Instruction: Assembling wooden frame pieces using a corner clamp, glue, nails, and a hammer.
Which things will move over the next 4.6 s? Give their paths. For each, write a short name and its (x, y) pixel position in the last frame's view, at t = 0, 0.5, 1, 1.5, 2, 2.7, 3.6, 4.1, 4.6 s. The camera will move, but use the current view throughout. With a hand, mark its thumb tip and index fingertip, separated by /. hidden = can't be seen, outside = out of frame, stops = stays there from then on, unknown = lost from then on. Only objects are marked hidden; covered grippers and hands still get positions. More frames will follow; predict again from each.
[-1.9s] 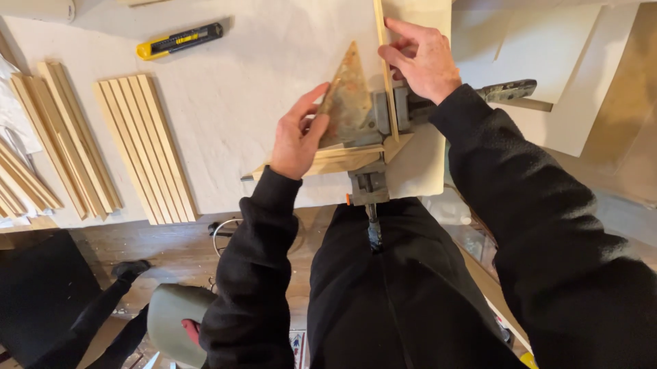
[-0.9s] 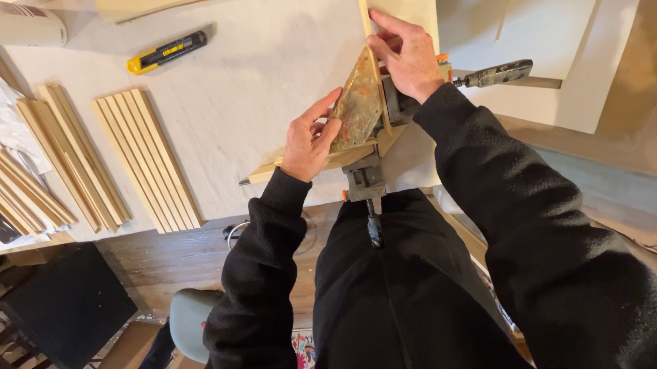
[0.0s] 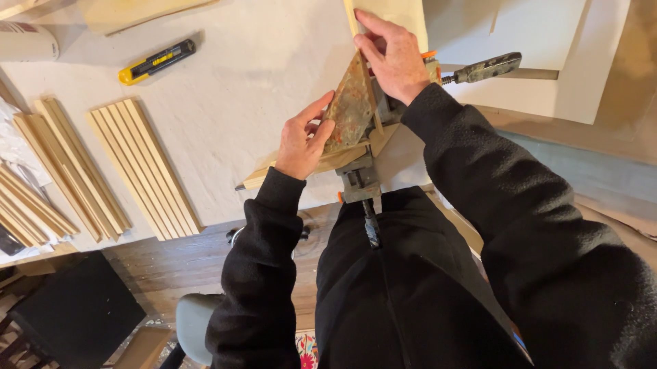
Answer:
triangular paint-stained block: (350, 107) (344, 116) (332, 127) (331, 130) (338, 135) (333, 136) (329, 127) (336, 114) (336, 112)
long thin wooden strip: (356, 31) (352, 48) stops
mitered wooden frame piece: (331, 160) (331, 160) (312, 161) (311, 164) (312, 165) (313, 162) (317, 158) stops
left hand: (330, 121)/(331, 93) (322, 151)/(304, 111) (275, 181)/(287, 157) (276, 183)/(289, 158) (275, 181)/(290, 157) (280, 180)/(289, 155) (318, 180)/(335, 160) (323, 173)/(332, 161) (326, 175)/(333, 163)
right hand: (359, 39)/(358, 10) (354, 74)/(346, 50) (356, 141)/(317, 125) (347, 136)/(312, 131) (356, 157)/(310, 135) (346, 147)/(313, 130) (342, 142)/(317, 122) (347, 241)/(360, 223) (359, 241)/(359, 230)

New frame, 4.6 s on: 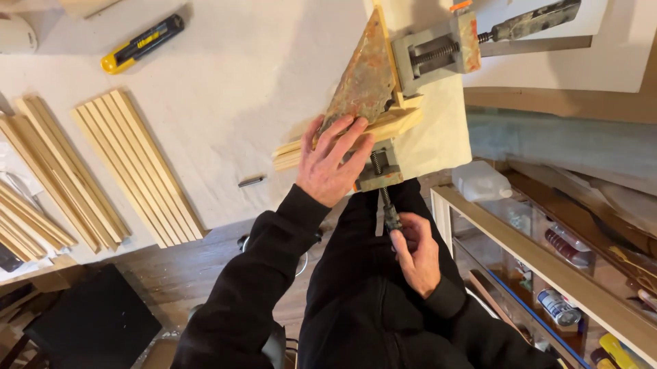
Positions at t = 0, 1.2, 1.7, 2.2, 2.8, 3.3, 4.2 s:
long thin wooden strip: (382, 21) (382, 21) (382, 21) outside outside stops
mitered wooden frame piece: (349, 138) (353, 138) (339, 137) (345, 127) (342, 129) stops
black clamp screw handle: (536, 19) (536, 19) hidden hidden hidden (527, 17) (517, 20)
left hand: (357, 153)/(367, 137) (363, 150)/(372, 136) (396, 144)/(402, 102) (397, 136)/(402, 95) (392, 131)/(397, 96) (391, 128)/(397, 95) (391, 130)/(396, 101)
right hand: (397, 230)/(395, 219) (407, 218)/(384, 222) outside outside (467, 15)/outside (534, 26)/(536, 29) (517, 33)/(504, 15)

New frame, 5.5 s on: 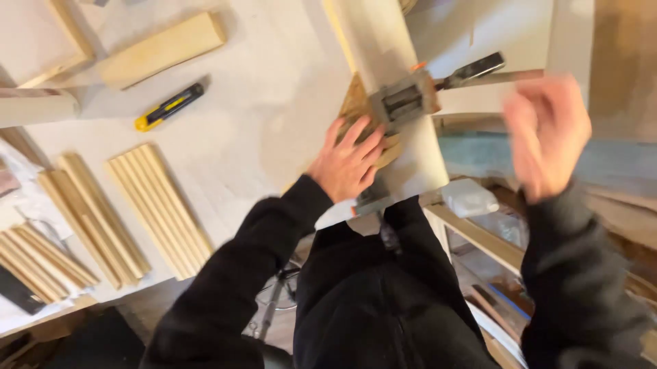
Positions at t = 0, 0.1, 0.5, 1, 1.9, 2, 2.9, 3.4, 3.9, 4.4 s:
triangular paint-stained block: (355, 103) (362, 96) (359, 94) (353, 124) (353, 124) (353, 124) (353, 124) (353, 124) (353, 124) (371, 112)
mitered wooden frame piece: (388, 152) (390, 149) (386, 151) (349, 170) (350, 169) (350, 170) (354, 172) (355, 173) (355, 173) (384, 168)
left hand: (376, 167)/(378, 138) (376, 163)/(380, 136) (379, 168)/(383, 135) (309, 168)/(314, 150) (313, 176)/(321, 166) (313, 177)/(320, 165) (314, 179)/(321, 166) (316, 180)/(322, 167) (317, 180)/(322, 165) (370, 179)/(404, 149)
right hand: (517, 98)/(517, 105) (447, 196)/(445, 195) (386, 235)/(402, 225) (355, 189)/(396, 148) (368, 187)/(396, 152) (369, 188)/(397, 153) (377, 192)/(403, 159) (405, 148)/(422, 144) (407, 146)/(415, 147) (407, 146)/(416, 148)

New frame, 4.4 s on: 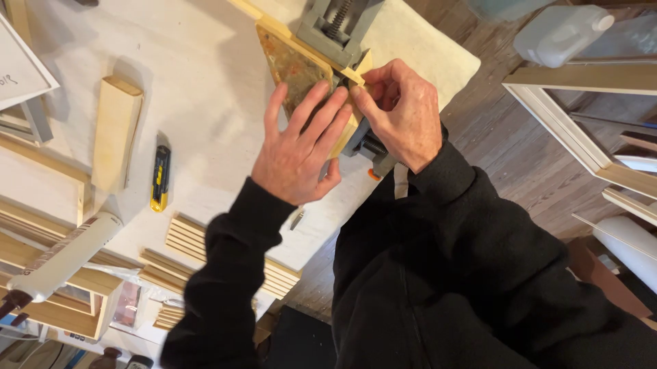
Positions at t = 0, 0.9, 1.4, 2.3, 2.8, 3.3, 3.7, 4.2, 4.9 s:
triangular paint-stained block: (294, 74) (295, 75) (293, 83) (292, 84) (284, 62) (300, 122) stops
mitered wooden frame piece: (342, 133) (329, 155) (332, 155) (331, 162) (349, 137) (302, 195) stops
black clamp screw handle: hidden hidden (446, 188) (435, 195) (434, 183) (407, 208) stops
small metal strip of nails: (297, 219) (297, 219) (297, 219) (297, 219) (297, 219) (297, 219) (297, 219) (297, 219) (344, 239)
left hand: (331, 157)/(344, 103) (340, 160)/(350, 102) (340, 167)/(349, 110) (345, 178)/(356, 117) (369, 137)/(369, 82) (368, 94)/(338, 67) (482, 221)/(435, 151) (284, 240)/(277, 227) (340, 256)/(331, 243)
right hand: (354, 90)/(371, 82) (386, 99)/(370, 96) (452, 195)/(459, 171) (431, 194)/(434, 197) (415, 196)/(432, 187) (425, 194)/(420, 154) (598, 287)/(404, 248) outside/(353, 322) (343, 282)/(322, 273)

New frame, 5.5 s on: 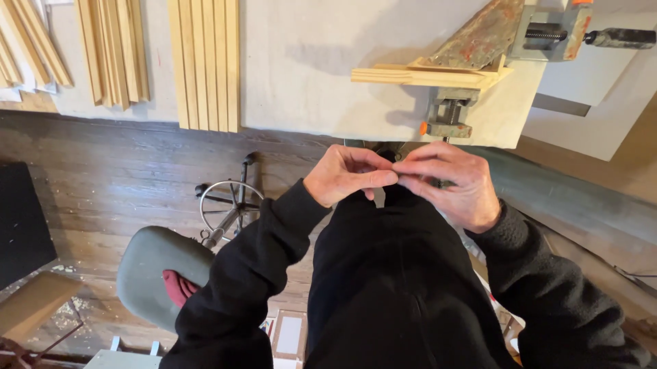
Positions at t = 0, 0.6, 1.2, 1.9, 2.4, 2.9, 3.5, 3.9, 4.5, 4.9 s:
small metal strip of nails: (390, 170) (397, 181) (376, 164) (329, 93) stops
wooden-handled hammer: hidden hidden hidden hidden hidden hidden (638, 68) (612, 111) (580, 108) (578, 109)
left hand: (389, 178)/(394, 173) (396, 182)/(400, 181) (374, 161)/(379, 156) (490, 121)/(489, 106) (523, 68)/(529, 56) (503, 78)/(506, 71) (504, 79)/(508, 72) (501, 78)/(507, 74) stops
right hand: (405, 181)/(402, 165) (409, 188)/(405, 176) (438, 170)/(436, 169) (501, 116)/(497, 111) outside outside (624, 141)/(598, 149) (602, 175)/(587, 176) (584, 174)/(589, 151) (582, 175)/(589, 151)

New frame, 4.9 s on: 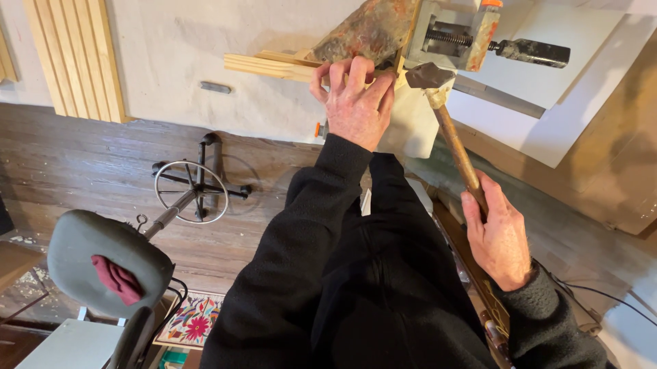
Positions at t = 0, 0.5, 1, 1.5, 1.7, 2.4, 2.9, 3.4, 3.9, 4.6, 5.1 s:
black clamp screw handle: (535, 52) (535, 52) (535, 52) (535, 52) (535, 52) (535, 52) (535, 52) (535, 52) (535, 52) (535, 52) (519, 67)
wooden-handled hammer: (449, 127) (444, 124) (442, 123) (447, 123) (456, 124) (465, 122) (478, 123) (446, 114) (526, 88) hidden hidden
left hand: (390, 86)/(390, 81) (389, 86)/(388, 82) (389, 88)/(386, 84) (389, 88)/(386, 84) (391, 85)/(389, 81) (393, 91)/(382, 16) (394, 87)/(381, 18) (386, 91)/(380, 18) (391, 93)/(382, 16) (362, 176)/(336, 168) (354, 178)/(348, 195)
right hand: (467, 194)/(477, 170) (464, 192)/(476, 167) (463, 193)/(473, 166) (467, 192)/(477, 166) (474, 198)/(485, 171) (469, 200)/(476, 188) (465, 196)/(472, 187) (457, 182)/(462, 174) (513, 174)/(510, 161) outside (495, 75)/(507, 73)

